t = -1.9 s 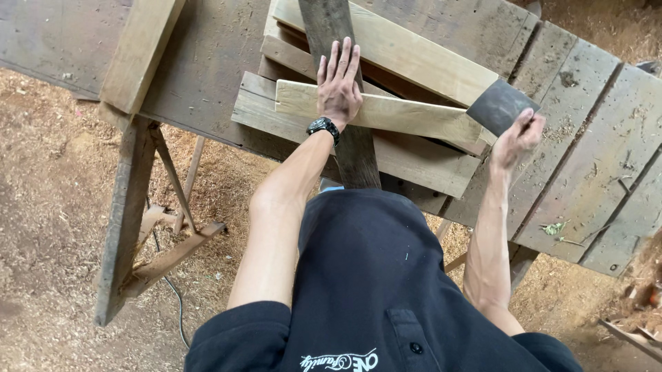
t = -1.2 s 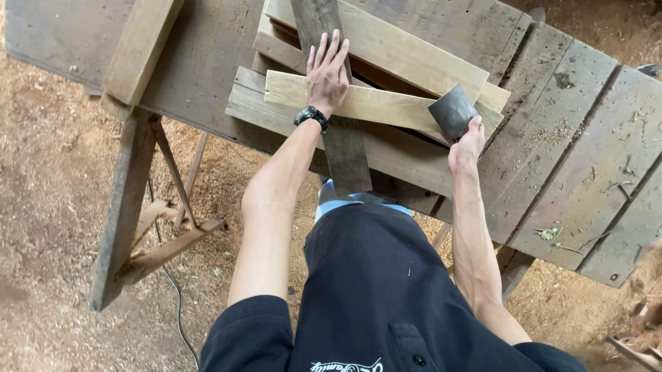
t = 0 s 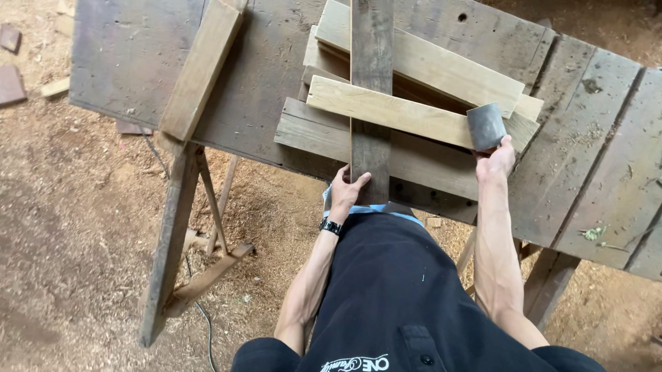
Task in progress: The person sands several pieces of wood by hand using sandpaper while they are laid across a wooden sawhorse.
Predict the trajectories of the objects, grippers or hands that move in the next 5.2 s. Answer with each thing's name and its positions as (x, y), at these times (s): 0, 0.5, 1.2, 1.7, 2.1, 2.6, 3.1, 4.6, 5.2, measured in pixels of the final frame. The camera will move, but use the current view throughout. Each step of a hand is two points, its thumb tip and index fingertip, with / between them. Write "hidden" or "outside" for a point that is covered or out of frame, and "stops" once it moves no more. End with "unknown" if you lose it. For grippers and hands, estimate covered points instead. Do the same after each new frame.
dark sandpaper sheet: (486, 126) (485, 157) (460, 186) (446, 159) (496, 139) (502, 155) (424, 154) (445, 101) (440, 94)
pale yellow plank with angled ends: (391, 112) (391, 112) (391, 112) (396, 121) (465, 82) (489, 102) (495, 119) stops
long dark weathered plank: (371, 74) (378, 84) (369, 86) (375, 89) (377, 90) (361, 90) (365, 90) (383, 82) (379, 87)
wide pale greenish plank: (419, 60) (419, 60) (419, 60) (419, 60) (419, 60) (419, 60) (419, 60) (429, 78) (428, 81)
narrow reddish-brown wood piece: (326, 76) (326, 76) (326, 76) (326, 76) (326, 76) (326, 76) (418, 129) (406, 136) (406, 136)
left hand: (367, 175)/(351, 166) (366, 184)/(352, 174) (355, 176)/(344, 171) (357, 188)/(354, 182) (345, 182)/(341, 175) (305, 167)/(294, 163) (295, 147)/(283, 144) (298, 155)/(285, 152) (296, 160)/(284, 156)
right hand: (510, 135)/(497, 129) (514, 166)/(503, 162) (472, 172)/(474, 160) (409, 151)/(422, 118) (471, 115)/(490, 109) (480, 131)/(509, 122) (394, 136)/(410, 113) (419, 89)/(446, 76) (420, 90)/(437, 86)

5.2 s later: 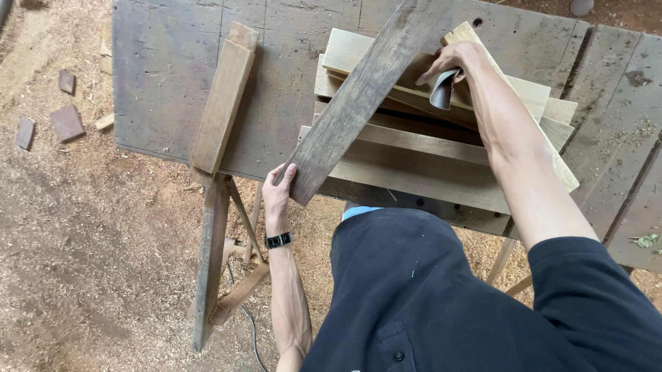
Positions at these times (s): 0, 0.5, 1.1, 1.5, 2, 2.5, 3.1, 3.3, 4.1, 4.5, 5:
dark sandpaper sheet: (443, 89) (433, 103) (419, 113) (401, 84) (415, 53) (463, 68) (508, 213) (497, 210) (439, 181) (443, 181) (460, 168)
pale yellow plank with angled ends: (516, 104) (516, 104) (516, 104) (516, 104) (474, 118) (481, 108) (497, 121) (489, 120) (468, 104) (430, 111) (364, 141)
long dark weathered plank: (364, 90) (352, 105) (356, 114) (361, 111) (370, 103) (376, 97) (384, 96) (380, 95) (368, 92) stops
wide pale greenish plank: (430, 76) (407, 83) (405, 98) (410, 98) stops
left hand: (292, 168)/(284, 165) (286, 189)/(282, 187) (296, 202)/(292, 199) (302, 201)/(299, 197) (322, 195)/(320, 192) (336, 189)/(333, 187) (346, 191)/(343, 192) (353, 192)/(351, 193) (433, 198)/(426, 156) (383, 184)/(381, 162) (285, 183)/(292, 174)
right hand: (419, 87)/(440, 81) (403, 97)/(432, 86) (392, 98)/(411, 98) (388, 48)/(391, 67) (401, 23)/(406, 34) (455, 32)/(469, 29) (501, 185)/(546, 169) (491, 181)/(527, 173) (438, 143)/(434, 154) (441, 155)/(434, 150) (475, 169)/(475, 152)

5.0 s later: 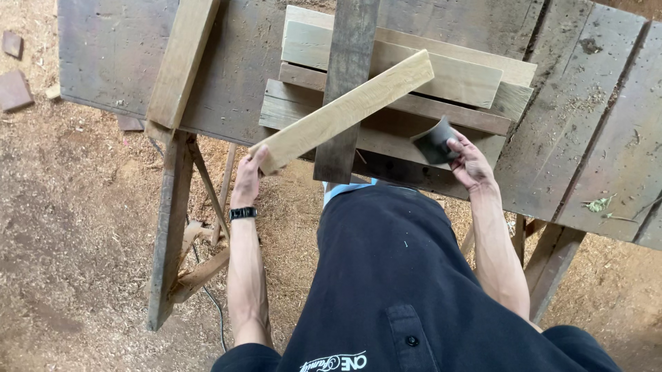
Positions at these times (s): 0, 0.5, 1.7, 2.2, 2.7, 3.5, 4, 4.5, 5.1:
dark sandpaper sheet: (435, 142) (442, 87) (420, 104) (415, 95) (411, 96) (407, 96) (405, 105) stops
pale yellow plank with angled ends: (343, 112) (339, 110) (327, 126) (329, 126) (330, 125) (331, 127) (326, 125) (327, 122) (332, 127)
left hand: (261, 151)/(268, 144) (253, 121)/(255, 126) (363, 97)/(353, 68) (362, 95)/(354, 66) (360, 98)/(354, 65) (358, 103)/(353, 69) (357, 104)/(351, 68) (356, 105)/(350, 69) (349, 82)/(319, 63)
right hand: (450, 142)/(450, 126) (439, 93)/(444, 91) (413, 127)/(407, 109) (407, 108)/(397, 93) (397, 112)/(392, 98) (390, 108)/(388, 98) (391, 116)/(389, 105) (387, 120)/(385, 100) (386, 115)/(389, 96)

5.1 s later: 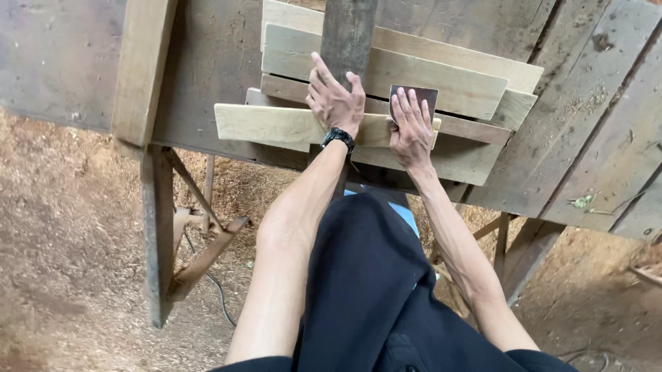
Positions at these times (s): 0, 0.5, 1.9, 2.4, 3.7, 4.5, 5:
dark sandpaper sheet: (414, 103) (411, 95) (404, 102) (401, 111) (405, 105) (406, 102) (409, 108)
left hand: (346, 73)/(308, 51) (351, 76)/(314, 50) (345, 91)/(318, 55) (345, 90)/(318, 52) (347, 89)/(317, 49) stops
right hand: (389, 116)/(393, 94) (391, 114)/(390, 91) (387, 115)/(386, 103) (382, 120)/(382, 106) (386, 116)/(387, 102) (390, 112)/(391, 99) (392, 109)/(393, 101)

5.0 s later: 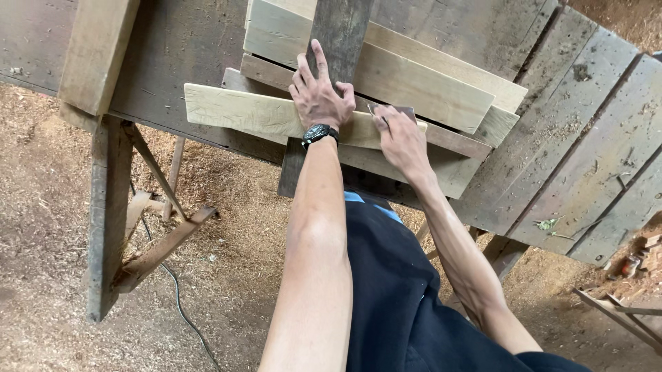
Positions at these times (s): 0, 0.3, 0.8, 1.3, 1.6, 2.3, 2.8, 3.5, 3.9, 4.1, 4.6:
right hand: (379, 113)/(379, 106) (375, 115)/(377, 102) (375, 118)/(378, 104) (371, 117)/(374, 102) (373, 116)/(373, 106) (373, 122)/(373, 110) (371, 121)/(370, 106) (369, 119)/(373, 103) (369, 124)/(372, 108) (369, 116)/(372, 101) (374, 127)/(373, 112)

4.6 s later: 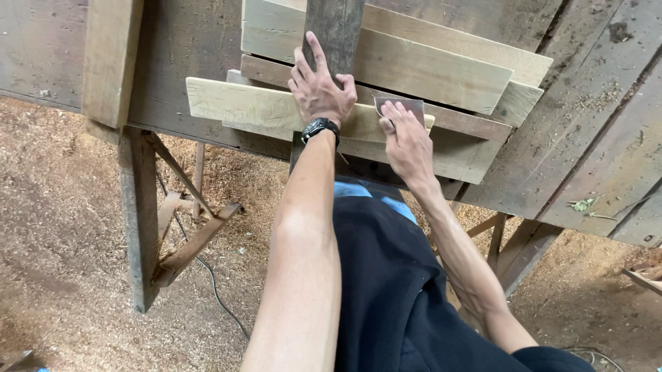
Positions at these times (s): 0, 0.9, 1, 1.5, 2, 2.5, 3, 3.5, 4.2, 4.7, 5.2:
right hand: (384, 118)/(383, 101) (382, 102)/(385, 97) (382, 114)/(384, 102) (381, 108)/(381, 96) (386, 110)/(383, 105) (383, 103)/(384, 98) (384, 115)/(384, 108) (379, 116)/(381, 105) (382, 119)/(381, 106) (387, 111)/(387, 99) (390, 119)/(388, 107)

